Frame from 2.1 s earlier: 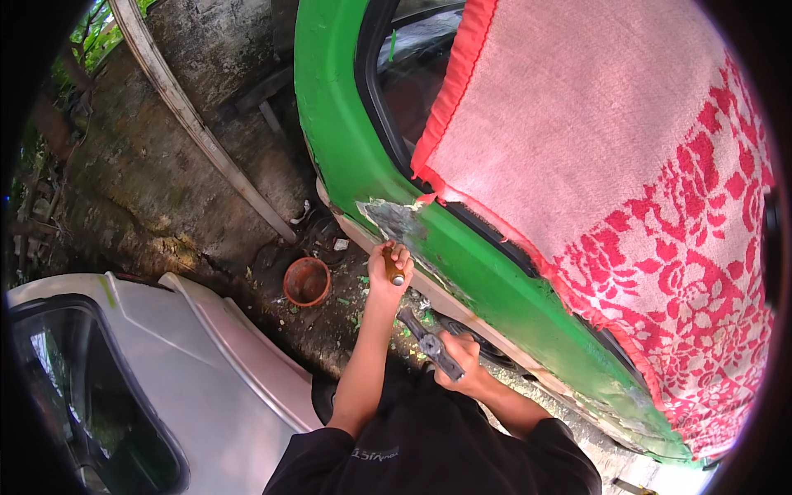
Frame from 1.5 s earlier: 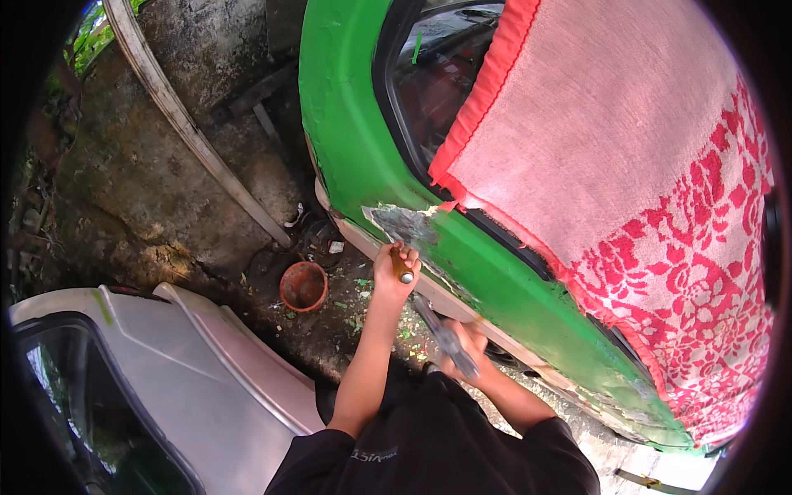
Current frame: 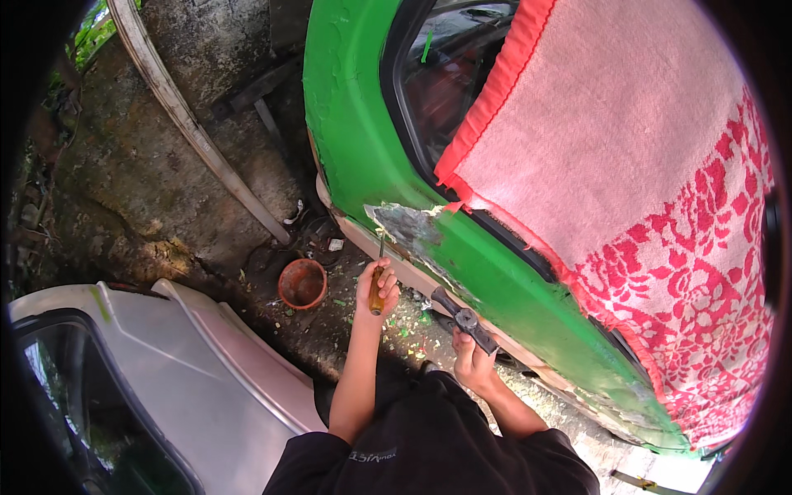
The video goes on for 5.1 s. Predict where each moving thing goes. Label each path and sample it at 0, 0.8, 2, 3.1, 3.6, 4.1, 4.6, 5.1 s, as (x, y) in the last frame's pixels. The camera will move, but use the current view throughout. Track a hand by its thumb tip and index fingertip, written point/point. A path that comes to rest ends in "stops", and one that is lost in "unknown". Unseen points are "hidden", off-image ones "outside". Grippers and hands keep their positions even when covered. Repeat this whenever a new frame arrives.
yellow-handled screwdriver: (379, 277) (377, 272) (382, 273) (391, 274) (397, 277) (403, 275) (398, 284) (390, 315)
metal hammer: (467, 324) (460, 324) (475, 321) (460, 325) (451, 333) (449, 362) (443, 324) (407, 285)
left hand: (377, 259)/(381, 264) (379, 256)/(385, 261) (383, 257)/(387, 264) (388, 257)/(394, 262) (397, 259)/(400, 263) (400, 256)/(404, 260) (399, 268)/(406, 274) (390, 299)/(396, 308)
right hand: (457, 331)/(453, 336) (458, 332)/(451, 344) (472, 330)/(464, 346) (457, 336)/(454, 350) (448, 346)/(448, 344) (443, 357)/(448, 350) (444, 335)/(445, 327) (408, 299)/(404, 270)

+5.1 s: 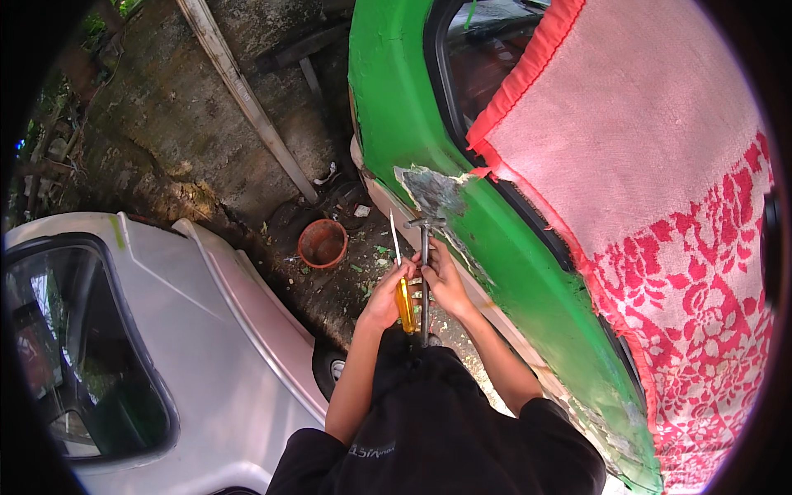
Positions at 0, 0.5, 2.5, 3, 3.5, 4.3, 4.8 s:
yellow-handled screwdriver: (402, 280) (393, 272) (431, 258) (435, 257) (416, 241) (423, 251) (430, 259)
metal hammer: (424, 254) (401, 253) (414, 264) (418, 261) (403, 255) (407, 251) (416, 265)
left hand: (405, 264)/(410, 274) (393, 259)/(403, 260) (427, 240)/(431, 245) (429, 239)/(434, 243) (416, 232)/(423, 233) (424, 237)/(431, 235) (431, 246)/(437, 243)
right hand: (423, 268)/(424, 238) (407, 285)/(408, 260) (440, 279)/(438, 261) (439, 276)/(437, 262) (426, 259)/(428, 244) (433, 271)/(434, 256) (435, 281)/(436, 267)

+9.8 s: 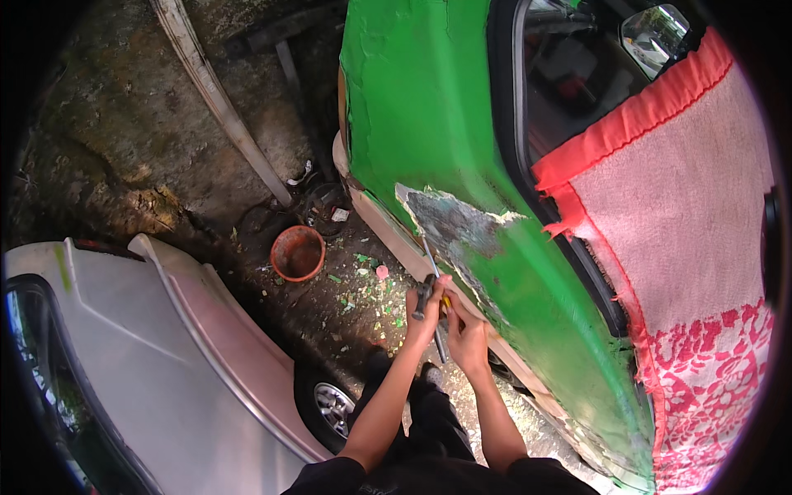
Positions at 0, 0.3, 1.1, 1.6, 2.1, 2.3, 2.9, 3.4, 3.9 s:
yellow-handled screwdriver: (442, 287) (438, 289) (442, 285) (424, 268) (442, 285) (444, 288) (428, 266) (435, 286) (420, 263)
metal hammer: (426, 306) (422, 304) (421, 307) (380, 311) (423, 301) (425, 302) (408, 280) (421, 301) (401, 282)
left hand: (439, 273)/(445, 274) (438, 276)/(442, 274) (438, 275)/(441, 269) (400, 281)/(403, 276) (444, 278)/(445, 274) (445, 278)/(447, 273) (423, 255)/(426, 255) (439, 279)/(441, 277) (420, 259)/(425, 257)
right hand: (447, 311)/(445, 291) (446, 314)/(445, 294) (455, 306)/(452, 288) (434, 288)/(432, 272) (453, 309)/(451, 289) (455, 308)/(453, 288) (434, 288)/(431, 269) (445, 311)/(445, 294) (427, 286)/(427, 268)

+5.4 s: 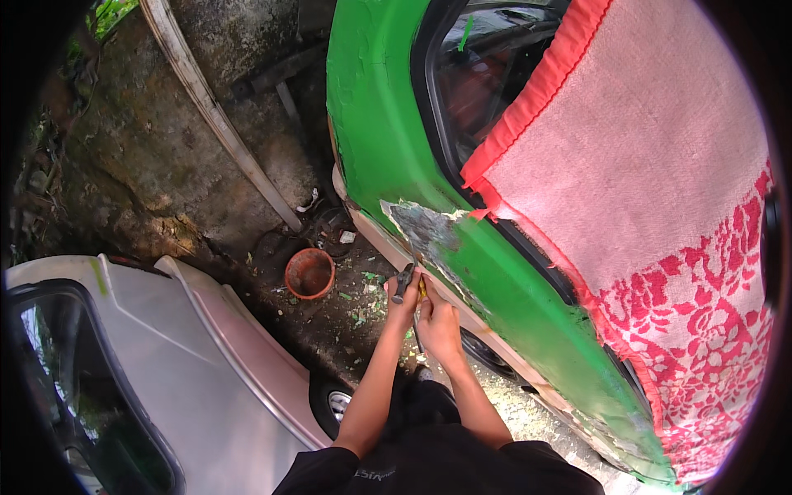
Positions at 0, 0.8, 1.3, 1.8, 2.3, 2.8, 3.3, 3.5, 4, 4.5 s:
metal hammer: (405, 292) (395, 287) (382, 291) (371, 302) (376, 305) (398, 284) stops
left hand: (420, 269)/(422, 277) (413, 259)/(419, 273) (397, 264)/(413, 277) (387, 276)/(400, 287) (393, 279)/(407, 294) (414, 262)/(422, 274) (409, 258)/(415, 270) (406, 254)/(414, 267) (409, 260)/(421, 273) (410, 264)/(422, 276)
right hand: (429, 301)/(429, 277) (432, 278)/(431, 264) (439, 281)/(439, 270) (438, 279)/(440, 271) (432, 284)/(434, 272) (419, 302)/(423, 281) stops

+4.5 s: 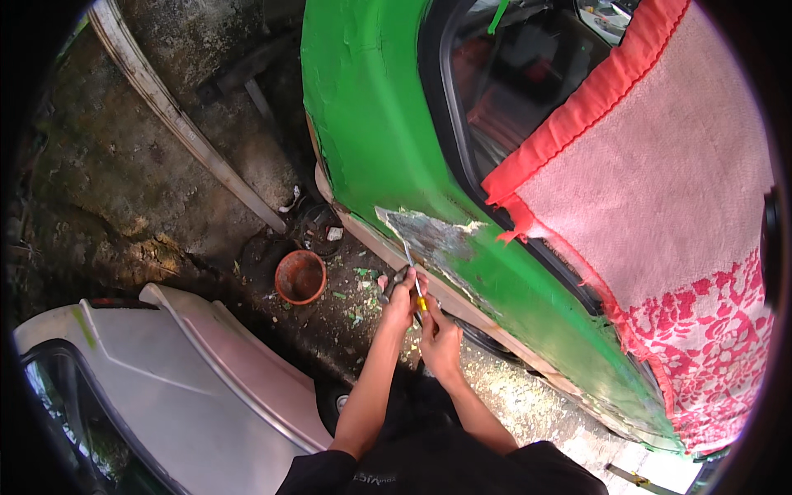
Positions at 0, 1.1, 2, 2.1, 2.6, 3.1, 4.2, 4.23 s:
metal hammer: (398, 288) (399, 294) (403, 288) (399, 284) (395, 285) (386, 276) (396, 291) (395, 287)
left hand: (410, 269)/(424, 281) (412, 269)/(429, 280) (415, 263)/(432, 277) (409, 257)/(427, 270) (409, 258)/(425, 271) (401, 256)/(420, 269) (406, 254)/(419, 273) (407, 253)/(420, 272)

